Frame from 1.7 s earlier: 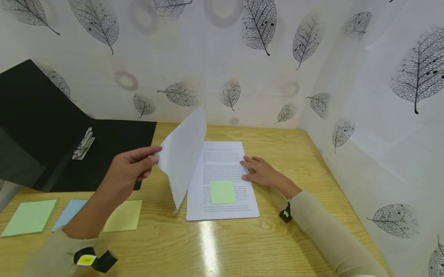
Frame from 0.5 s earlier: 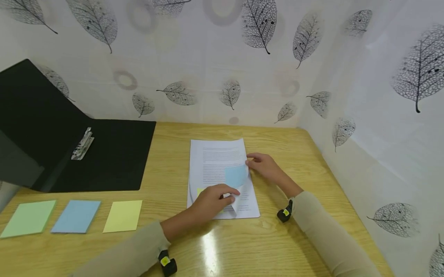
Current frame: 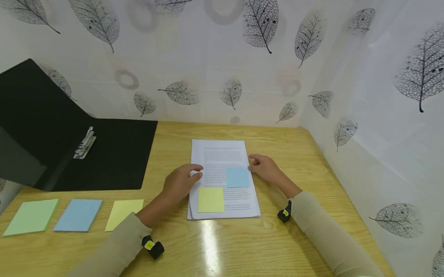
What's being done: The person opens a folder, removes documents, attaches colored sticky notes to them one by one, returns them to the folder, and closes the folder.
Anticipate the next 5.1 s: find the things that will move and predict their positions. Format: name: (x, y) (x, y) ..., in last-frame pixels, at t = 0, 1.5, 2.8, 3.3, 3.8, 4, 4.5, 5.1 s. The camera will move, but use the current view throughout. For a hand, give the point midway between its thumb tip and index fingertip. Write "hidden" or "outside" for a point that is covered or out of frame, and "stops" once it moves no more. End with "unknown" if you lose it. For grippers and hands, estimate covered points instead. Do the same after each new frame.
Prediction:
stack of printed documents with sticky notes: (223, 177) (223, 174) (227, 161) (230, 161) (229, 162) (231, 163) (235, 161) (231, 163)
black clip folder: (76, 144) (76, 144) (76, 144) (76, 144) (76, 144) (75, 144) (103, 147) (151, 155)
left hand: (203, 172) (195, 163) (138, 149) (21, 159) unknown
right hand: (248, 162) (247, 162) (252, 155) (255, 155) (255, 156) (256, 157) (260, 157) (254, 159)

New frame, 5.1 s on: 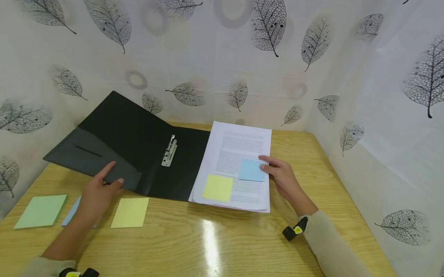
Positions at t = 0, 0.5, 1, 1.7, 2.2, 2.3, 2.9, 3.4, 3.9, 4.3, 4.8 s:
stack of printed documents with sticky notes: (235, 165) (230, 167) (230, 170) stops
black clip folder: (158, 154) (182, 159) (189, 162) (188, 163) (188, 163) (189, 163) (188, 164) (188, 165) stops
left hand: (116, 169) (149, 178) (159, 184) (160, 184) (160, 185) (160, 185) (160, 185) (159, 185) (111, 165) (127, 141) (196, 143)
right hand: (259, 161) (252, 163) (251, 162) (249, 162) (250, 159) stops

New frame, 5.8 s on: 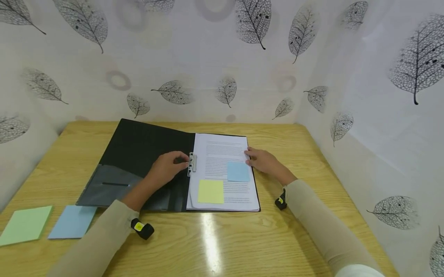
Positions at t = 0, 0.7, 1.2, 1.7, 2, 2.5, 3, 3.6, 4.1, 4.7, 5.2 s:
black clip folder: (181, 168) (181, 169) (182, 169) (182, 169) (181, 168) (181, 168) (182, 168) (181, 167) (183, 165) (196, 163) (226, 166)
left hand: (188, 162) (189, 164) (189, 167) (189, 166) (175, 163) (112, 161) (91, 175) (90, 165) (124, 156) (186, 177) (207, 197)

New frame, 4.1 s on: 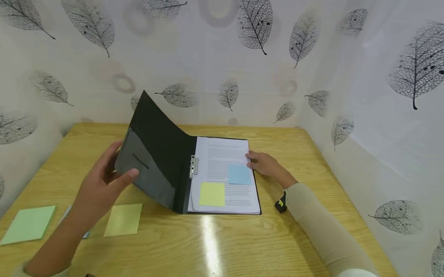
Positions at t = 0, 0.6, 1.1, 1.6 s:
black clip folder: (185, 166) (197, 165) (227, 169) (227, 171)
left hand: (128, 157) (188, 178) (208, 199) (215, 204)
right hand: (247, 159) (247, 159) (250, 156) (256, 146)

